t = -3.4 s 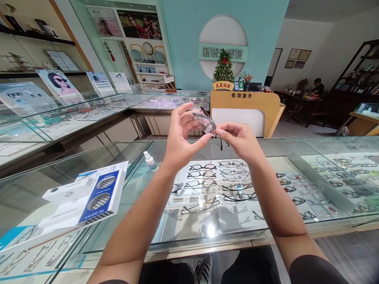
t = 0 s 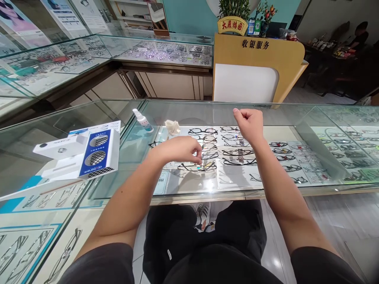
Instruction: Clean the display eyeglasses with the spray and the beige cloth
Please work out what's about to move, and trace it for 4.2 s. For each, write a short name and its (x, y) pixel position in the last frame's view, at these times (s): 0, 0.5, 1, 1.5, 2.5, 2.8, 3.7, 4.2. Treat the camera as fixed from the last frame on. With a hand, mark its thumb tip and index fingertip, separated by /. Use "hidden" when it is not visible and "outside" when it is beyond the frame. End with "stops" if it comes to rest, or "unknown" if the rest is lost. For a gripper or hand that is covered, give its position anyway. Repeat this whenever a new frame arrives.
thin-rimmed round eyeglasses: (198, 157) (199, 152) (206, 125) (206, 117) (188, 107) (190, 109) (204, 111) (206, 118)
left hand: (200, 161)/(196, 161) (201, 148)/(200, 149) (207, 128)/(203, 130) (208, 120)/(206, 120) (188, 107)/(184, 110) (196, 112)/(191, 113) (205, 119)/(202, 120) (210, 125)/(203, 125)
right hand: (235, 111)/(249, 122) (233, 114)/(246, 123) (233, 111)/(243, 124) (207, 126)/(210, 129) (211, 120)/(214, 129) (204, 136)/(198, 119) (223, 121)/(231, 94) (203, 135)/(202, 120)

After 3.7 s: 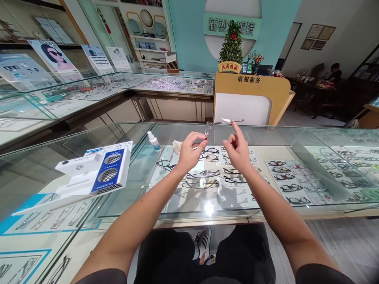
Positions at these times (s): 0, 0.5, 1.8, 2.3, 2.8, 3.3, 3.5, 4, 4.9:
thin-rimmed round eyeglasses: (209, 134) (210, 140) (244, 125) (223, 136) (211, 143) (215, 141) (220, 137) stops
small spray bottle with white nozzle: (154, 142) (154, 142) (154, 141) (179, 138) (195, 145) (197, 147) (203, 151) (200, 147) (154, 138)
left hand: (209, 140)/(207, 141) (214, 145)/(208, 145) (161, 145)/(153, 138) (164, 116)/(182, 142) (197, 130)/(199, 150) (201, 134)/(201, 153) (208, 140)/(203, 159) (203, 135)/(201, 152) (161, 143)/(154, 138)
right hand: (224, 142)/(230, 120) (207, 153)/(207, 141) (240, 129)/(238, 128) (223, 139)/(218, 141) (213, 145)/(209, 151) (217, 142)/(212, 147) (223, 137)/(217, 141) stops

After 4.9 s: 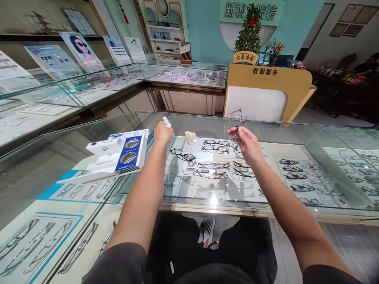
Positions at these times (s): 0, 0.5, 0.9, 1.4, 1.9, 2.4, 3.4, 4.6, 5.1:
thin-rimmed round eyeglasses: (236, 129) (236, 128) (236, 127) (236, 128) (235, 128) (223, 136) stops
beige cleaning cloth: (191, 137) (191, 137) (191, 137) (190, 137) (200, 126) (212, 124) (223, 131) (227, 125) (228, 125)
left hand: (174, 133)/(168, 127) (172, 121)/(164, 111) (193, 142)/(194, 128) (189, 143)/(190, 136) (199, 120)/(197, 118) (215, 124)/(207, 125) (220, 125)/(219, 132) (222, 132)/(220, 127) (222, 130)/(221, 125)
right hand: (238, 128)/(232, 131) (238, 127)/(232, 131) (239, 127)/(234, 132) (238, 128)/(233, 132) (237, 128)/(232, 133) (225, 135)/(222, 141) (222, 138)/(219, 147) (222, 140)/(218, 144) (224, 138)/(219, 143)

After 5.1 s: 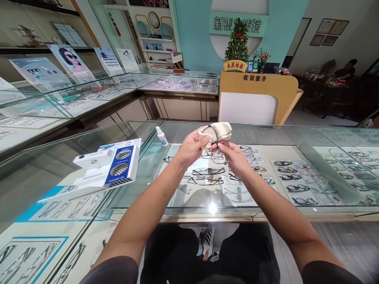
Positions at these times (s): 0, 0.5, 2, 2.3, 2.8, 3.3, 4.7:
thin-rimmed round eyeglasses: (214, 144) (212, 151) (224, 132) (221, 136) (222, 136) stops
beige cleaning cloth: (216, 133) (213, 140) (220, 147) (217, 148) (219, 147) stops
left hand: (214, 137)/(213, 132) (207, 127)/(208, 136) (220, 139)/(225, 146) (221, 140)/(222, 146) (229, 152)/(224, 141) (222, 140)/(225, 141) (221, 139)/(224, 144)
right hand: (216, 144)/(212, 150) (208, 150)/(205, 155) (225, 136)/(219, 137) (222, 139)/(216, 140) (224, 136)/(218, 140) stops

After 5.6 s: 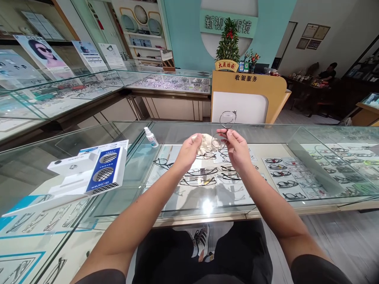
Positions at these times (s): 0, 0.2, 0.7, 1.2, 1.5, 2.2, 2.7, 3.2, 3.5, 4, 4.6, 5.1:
thin-rimmed round eyeglasses: (223, 130) (226, 129) (222, 134) (213, 144) (212, 145) (210, 72) (210, 81) (209, 83) (209, 84) stops
beige cleaning cloth: (207, 144) (201, 136) (179, 139) stops
left hand: (204, 133)/(207, 140) (194, 128)/(197, 130) (177, 140)/(177, 132) (211, 149)/(200, 124) (212, 148)/(202, 130) (196, 82)/(173, 63) (205, 92)/(178, 78) (206, 96)/(178, 77) (206, 97)/(179, 77) (207, 97)/(183, 77) stops
right hand: (227, 130)/(221, 133) (229, 129)/(224, 131) (226, 134)/(222, 139) (220, 140)/(217, 148) (219, 141)/(216, 149) (221, 99)/(248, 58) (225, 97)/(238, 74) (223, 98)/(235, 76) (225, 99)/(234, 77) (229, 97)/(236, 79) (228, 98)/(234, 82) (229, 97)/(234, 81)

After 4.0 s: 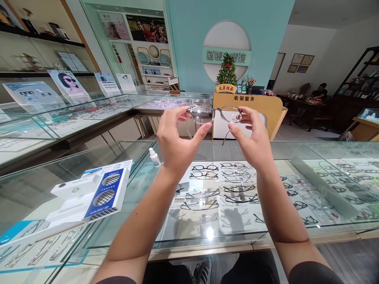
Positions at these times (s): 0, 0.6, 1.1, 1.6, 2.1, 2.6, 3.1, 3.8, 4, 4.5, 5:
left hand: (211, 125)/(190, 110) (212, 125)/(192, 110) (212, 126)/(192, 110) (211, 125)/(192, 110) (205, 123)/(194, 109) (206, 123)/(194, 111) (211, 125)/(193, 114) (206, 123)/(188, 103) (206, 121)/(188, 104) (207, 124)/(182, 106) (204, 121)/(180, 100)
right hand: (230, 124)/(236, 109) (229, 125)/(234, 110) (230, 124)/(234, 110) (230, 125)/(235, 110) (229, 125)/(239, 106) (228, 124)/(239, 107) (229, 125)/(234, 109) (224, 125)/(234, 101) (222, 126)/(232, 103) (222, 128)/(231, 105) (227, 123)/(231, 104)

